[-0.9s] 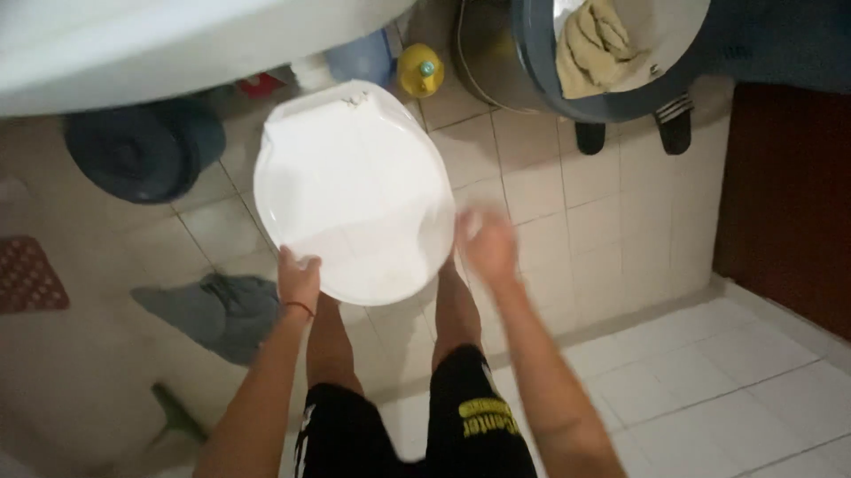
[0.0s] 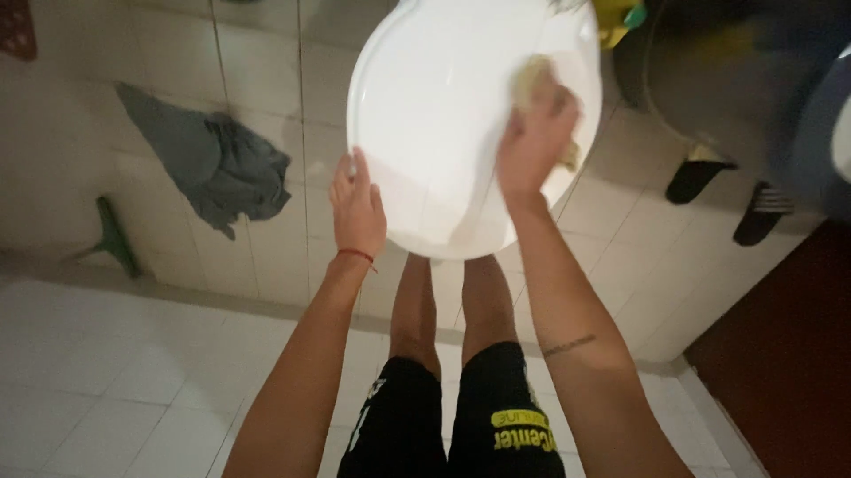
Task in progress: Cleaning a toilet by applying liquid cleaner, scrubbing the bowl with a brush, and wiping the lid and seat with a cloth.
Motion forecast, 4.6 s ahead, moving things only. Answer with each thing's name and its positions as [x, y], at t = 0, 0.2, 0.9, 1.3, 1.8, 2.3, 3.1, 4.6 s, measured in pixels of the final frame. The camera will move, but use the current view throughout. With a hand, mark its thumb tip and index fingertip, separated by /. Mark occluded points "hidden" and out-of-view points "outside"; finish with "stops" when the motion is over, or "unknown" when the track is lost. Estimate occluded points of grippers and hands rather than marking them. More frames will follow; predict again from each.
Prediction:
beige wiping cloth: [543, 106] [444, 216] [428, 229] [406, 147] [575, 94] [447, 112] [434, 254] outside
left hand: [370, 188]/[354, 149] [364, 190]/[355, 149] [334, 188]/[327, 158] [329, 185]/[320, 160] [385, 187]/[377, 151] [382, 188]/[375, 150] [379, 193]/[370, 146] [348, 324]/[353, 307]
right hand: [516, 115]/[541, 82] [391, 213]/[396, 223] [393, 248]/[392, 231] [387, 149]/[377, 129] [588, 62]/[563, 105] [476, 106]/[467, 71] [429, 259]/[410, 250] outside

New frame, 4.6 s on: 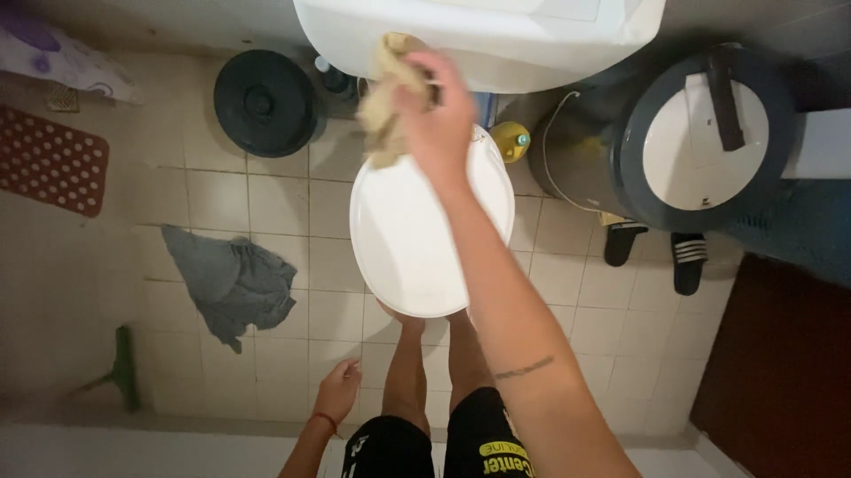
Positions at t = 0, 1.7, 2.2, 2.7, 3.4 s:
beige wiping cloth: [391, 101] [697, 168] [697, 168] hidden hidden
right hand: [399, 83]/[414, 58] [602, 256]/[598, 263] unknown

